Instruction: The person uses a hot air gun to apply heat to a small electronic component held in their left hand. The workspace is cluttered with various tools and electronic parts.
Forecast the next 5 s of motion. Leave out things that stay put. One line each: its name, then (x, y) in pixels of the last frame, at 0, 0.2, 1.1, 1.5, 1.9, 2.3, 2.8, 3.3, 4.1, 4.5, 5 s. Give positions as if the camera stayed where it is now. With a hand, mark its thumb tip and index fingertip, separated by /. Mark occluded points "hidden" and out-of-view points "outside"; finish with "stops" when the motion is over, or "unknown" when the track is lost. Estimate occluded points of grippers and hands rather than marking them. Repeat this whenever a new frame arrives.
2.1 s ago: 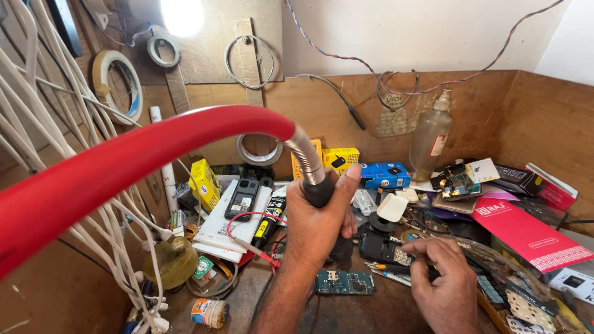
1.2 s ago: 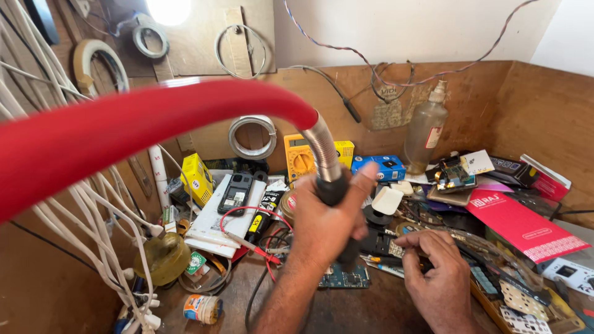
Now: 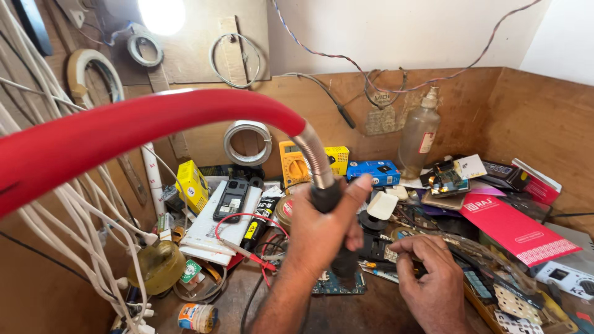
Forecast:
hot air gun with black handle and red hose: (326, 199) (315, 194) (331, 201) (326, 199) (326, 198) (325, 200) (331, 198) (319, 195) (325, 195) (311, 189) (301, 187)
left hand: (363, 180)/(345, 212) (357, 173)/(342, 206) (371, 183)/(351, 215) (368, 181)/(351, 214) (370, 182)/(353, 216) (366, 181)/(351, 214) (369, 181)/(350, 212) (362, 177)/(351, 208) (361, 178)/(347, 202) (350, 171)/(337, 201) (334, 165)/(326, 198)
right hand: (403, 253)/(398, 248) (403, 252)/(397, 247) (402, 252)/(396, 246) (402, 253)/(397, 247) (402, 253)/(396, 247) (403, 253)/(396, 247) (403, 252)/(398, 245) (403, 253)/(397, 247) (404, 251)/(397, 244) (403, 251)/(398, 245) (358, 303)/(354, 262)

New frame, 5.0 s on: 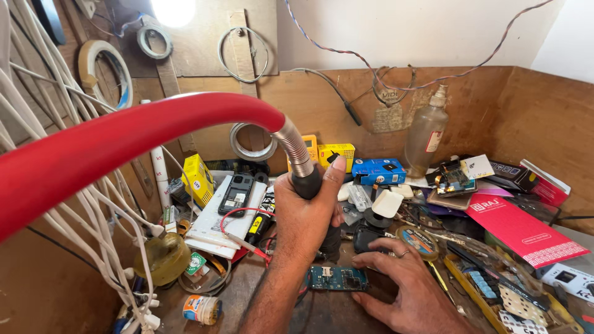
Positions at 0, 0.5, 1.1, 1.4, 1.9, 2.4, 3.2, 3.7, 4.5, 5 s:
hot air gun with black handle and red hose: (307, 184) (308, 184) (322, 184) (324, 186) (337, 192) (316, 184) (327, 191) (319, 186) (323, 188) (307, 185)
left hand: (341, 162)/(333, 195) (343, 163)/(334, 197) (365, 170)/(350, 203) (362, 175)/(352, 204) (377, 177)/(357, 207) (359, 169)/(348, 200) (366, 174)/(350, 201) (356, 171)/(343, 199) (365, 174)/(347, 205) (348, 167)/(332, 201)
right hand: (361, 301)/(358, 260) (356, 300)/(359, 252) (380, 255)/(389, 244) (380, 253)/(387, 243) (380, 254)/(387, 244) (380, 252)/(387, 242) (381, 251)/(388, 242) (382, 250)/(390, 240) (382, 251)/(390, 243) (384, 252)/(388, 245)

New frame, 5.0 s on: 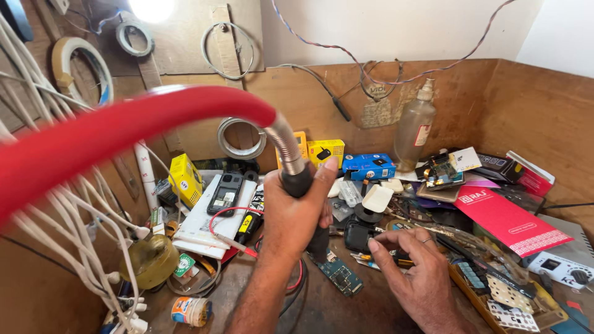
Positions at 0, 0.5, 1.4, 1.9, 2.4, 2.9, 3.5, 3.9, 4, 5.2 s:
hot air gun with black handle and red hose: (297, 183) (305, 185) (301, 184) (295, 182) (301, 175) (299, 198) (301, 207) (298, 204) (297, 204) (292, 206)
small blue-green phone circuit board: (336, 273) (336, 273) (336, 273) (336, 273) (336, 273) (336, 273) (336, 273) (333, 286) (333, 286) (332, 294)
left hand: (337, 164)/(323, 199) (342, 168)/(326, 198) (337, 166)/(326, 197) (338, 165)/(326, 198) (337, 159)/(330, 187) (334, 188)/(323, 217) (337, 192)/(325, 225) (334, 189)/(323, 222) (334, 189)/(323, 223) (328, 189)/(324, 217)
right hand: (377, 248)/(381, 242) (378, 249)/(386, 242) (387, 242)/(392, 239) (382, 243)/(390, 246) (388, 233)/(394, 236) (380, 248)/(387, 253) (356, 295)/(364, 286) (340, 319)/(346, 287) (342, 317)/(346, 288) (365, 277)/(371, 269)

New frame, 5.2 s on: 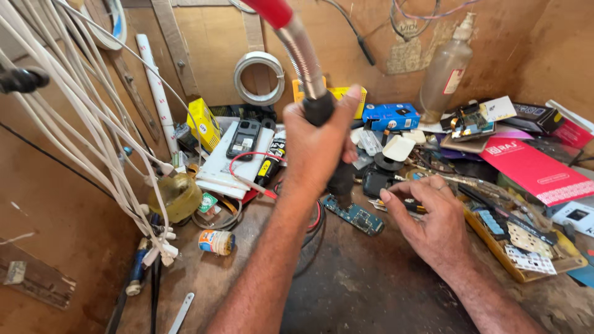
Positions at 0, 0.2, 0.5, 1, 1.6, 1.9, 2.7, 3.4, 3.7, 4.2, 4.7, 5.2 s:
hot air gun with black handle and red hose: (318, 110) (317, 106) (315, 106) (324, 112) (322, 115) (312, 108) (335, 116) (338, 117) (336, 116) (320, 113) (337, 116) (316, 111)
left hand: (359, 89)/(353, 122) (360, 91)/(351, 123) (356, 86)/(351, 122) (359, 92)/(347, 125) (360, 96)/(350, 130) (356, 89)/(350, 122) (371, 98)/(355, 135) (374, 99)/(356, 136) (371, 99)/(355, 134) (367, 95)/(360, 128) (372, 99)/(356, 132) (365, 93)/(354, 128)
right hand: (388, 197)/(395, 190) (387, 195)/(395, 188) (388, 195)/(395, 189) (417, 174)/(416, 178) (412, 175)/(411, 181) stops

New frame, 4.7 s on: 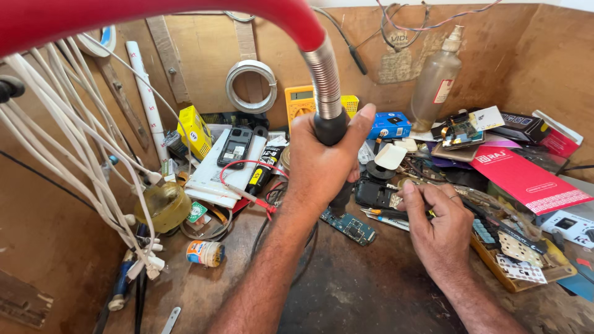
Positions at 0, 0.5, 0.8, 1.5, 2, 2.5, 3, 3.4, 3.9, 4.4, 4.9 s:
hot air gun with black handle and red hose: (330, 128) (310, 123) (315, 124) (319, 125) (336, 129) (314, 122) (344, 131) (346, 132) (322, 125) (331, 127) (316, 124)
left hand: (365, 112)/(350, 144) (358, 106)/(348, 140) (363, 107)/(353, 144) (369, 114)/(353, 148) (377, 115)/(356, 148) (367, 105)/(352, 139) (381, 118)/(360, 150) (380, 115)/(362, 148) (370, 111)/(355, 143) (368, 110)/(353, 144) (363, 106)/(352, 142)

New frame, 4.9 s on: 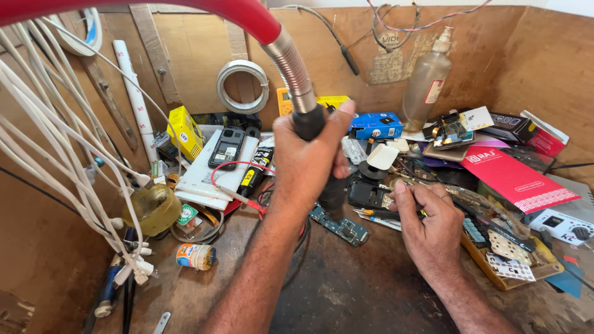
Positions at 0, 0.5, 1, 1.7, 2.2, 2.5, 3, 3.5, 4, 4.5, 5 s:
hot air gun with black handle and red hose: (309, 123) (319, 125) (325, 128) (321, 126) (324, 130) (325, 128) (311, 124) (327, 131) (321, 131) (318, 130) (334, 137)
left hand: (356, 106)/(345, 142) (358, 110)/(348, 144) (359, 110)/(343, 147) (360, 109)/(349, 144) (362, 112)/(350, 147) (363, 110)/(352, 145) (358, 109)/(348, 143) (360, 112)/(344, 148) (362, 116)/(348, 153) (360, 113)/(350, 149) (369, 118)/(354, 153)

